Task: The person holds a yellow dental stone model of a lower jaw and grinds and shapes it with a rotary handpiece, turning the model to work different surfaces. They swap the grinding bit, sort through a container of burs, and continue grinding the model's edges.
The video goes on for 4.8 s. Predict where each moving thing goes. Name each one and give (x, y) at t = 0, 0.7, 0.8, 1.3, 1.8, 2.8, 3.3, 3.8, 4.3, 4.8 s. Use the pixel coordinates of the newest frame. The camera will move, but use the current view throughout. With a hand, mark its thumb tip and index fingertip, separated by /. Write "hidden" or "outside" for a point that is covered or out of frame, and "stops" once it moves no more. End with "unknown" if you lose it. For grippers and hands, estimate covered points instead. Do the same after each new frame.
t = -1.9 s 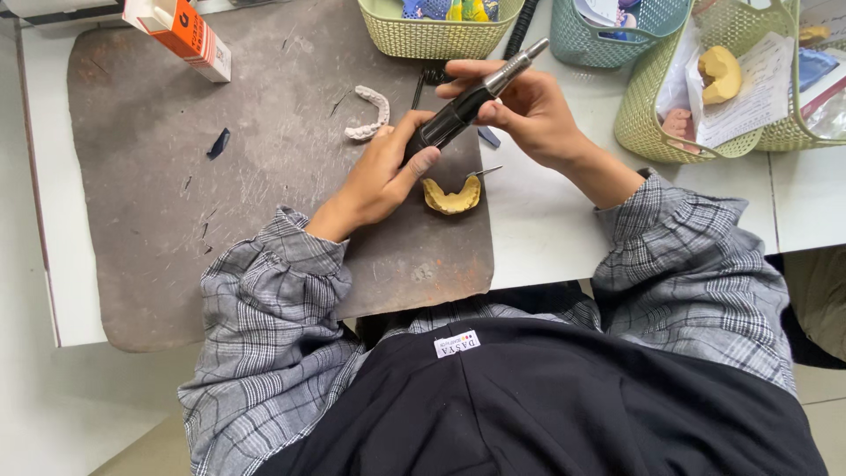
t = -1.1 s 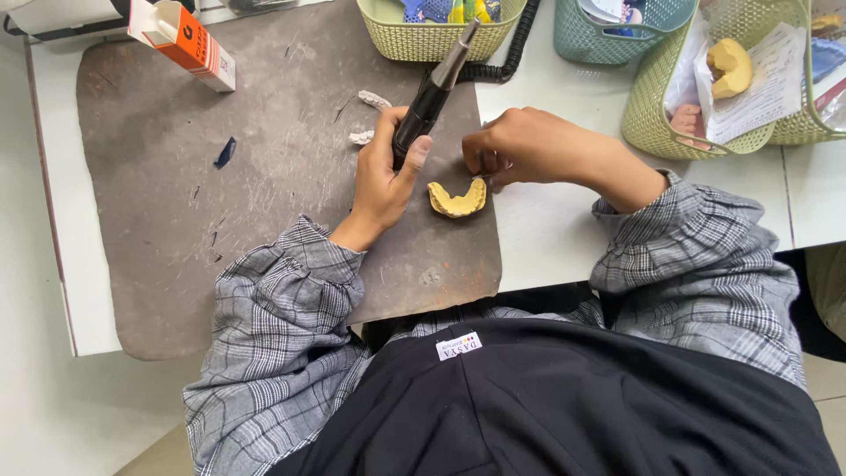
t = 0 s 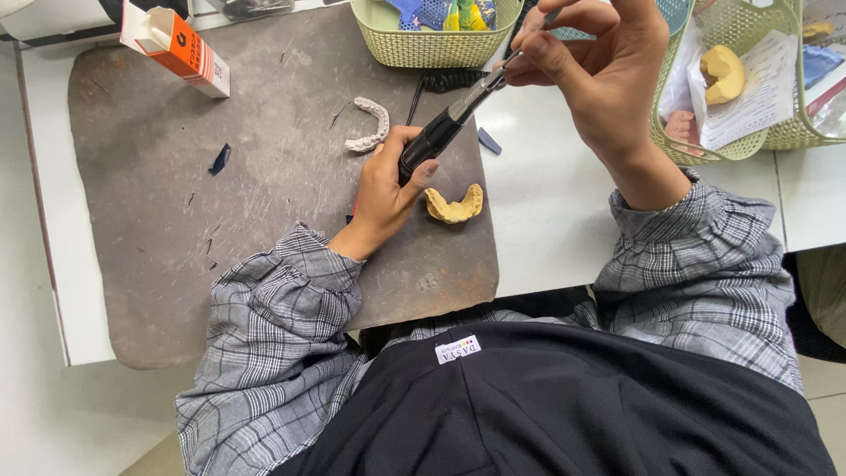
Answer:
black and silver rotary handpiece: (447, 122) (445, 126) (442, 126) (432, 119) (432, 129) (382, 125) (406, 169) (452, 193) (517, 140) (565, 79)
blue-tipped grinding bur: (545, 22) (524, 38) (509, 54) (486, 35) (507, 67) (424, 43) (486, 180) (570, 231) (593, 221) (532, 198)
left hand: (438, 162)/(425, 139) (437, 164)/(426, 140) (436, 163)/(425, 139) (434, 159)/(418, 132) (429, 165)/(404, 134) (376, 173)/(352, 156) (384, 171)/(362, 176) (387, 160)/(365, 127) (407, 146)/(380, 100) (452, 241)/(457, 183)
right hand: (535, 40)/(553, 3) (513, 54)/(524, 25) (503, 68)/(513, 31) (453, 123)/(503, 22) (418, 134)/(427, 68) (418, 126)/(427, 101) (399, 142)/(427, 197) (472, 177)/(485, 227) (538, 184)/(542, 194) (554, 97)/(534, 128)

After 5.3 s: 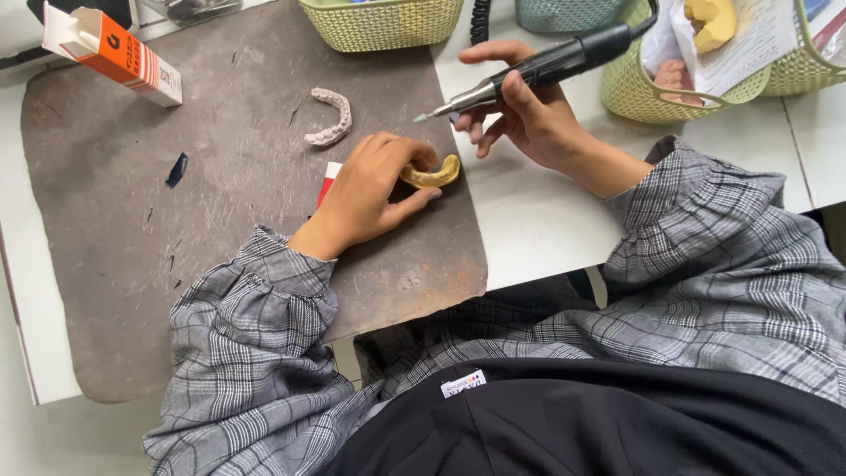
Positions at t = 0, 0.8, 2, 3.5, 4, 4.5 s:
black and silver rotary handpiece: (539, 69) (507, 148) (510, 147) (520, 144) stops
blue-tipped grinding bur: (424, 116) (408, 97) (407, 100) (417, 93) stops
left hand: (433, 195)/(427, 161) (446, 189)/(417, 155) (443, 191)/(428, 151) (447, 186)/(435, 146) stops
right hand: (519, 79)/(470, 62) (450, 176)/(463, 149) (452, 167)/(463, 152) (459, 163)/(470, 145) (467, 162)/(468, 146) (459, 163)/(466, 148)

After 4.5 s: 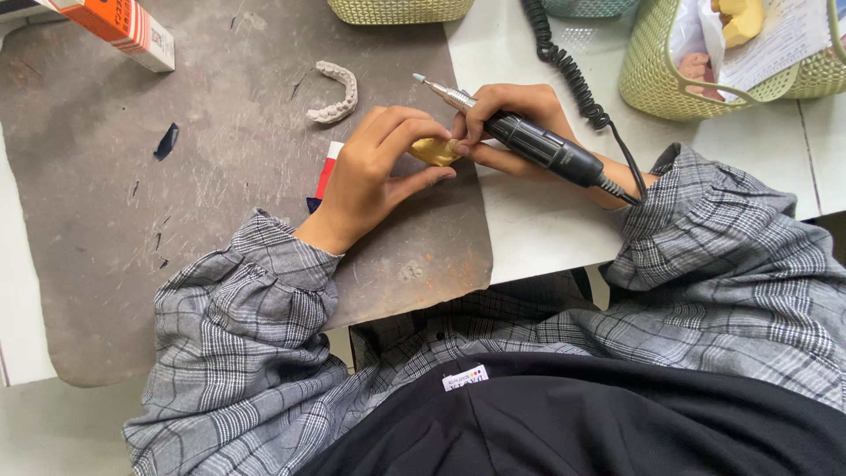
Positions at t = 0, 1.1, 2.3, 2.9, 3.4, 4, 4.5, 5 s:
black and silver rotary handpiece: (526, 138) (531, 131) (593, 158) (594, 177) (591, 184) (589, 189) (590, 187) (597, 184)
blue-tipped grinding bur: (422, 79) (421, 84) (474, 106) (464, 138) (462, 142) (460, 142) (462, 142) (459, 149)
left hand: (448, 176)/(439, 133) (445, 155)/(444, 133) (432, 140)/(429, 133) (439, 146)/(442, 134) (442, 151)/(448, 138) (440, 151)/(446, 137) (440, 150)/(447, 140) (443, 152)/(453, 146)
right hand: (464, 152)/(473, 137) (463, 152)/(480, 130) (494, 139)/(501, 114) (494, 152)/(489, 144) (491, 161)/(487, 149) (485, 167)/(486, 153) (489, 164)/(492, 148) (488, 166)/(501, 148)

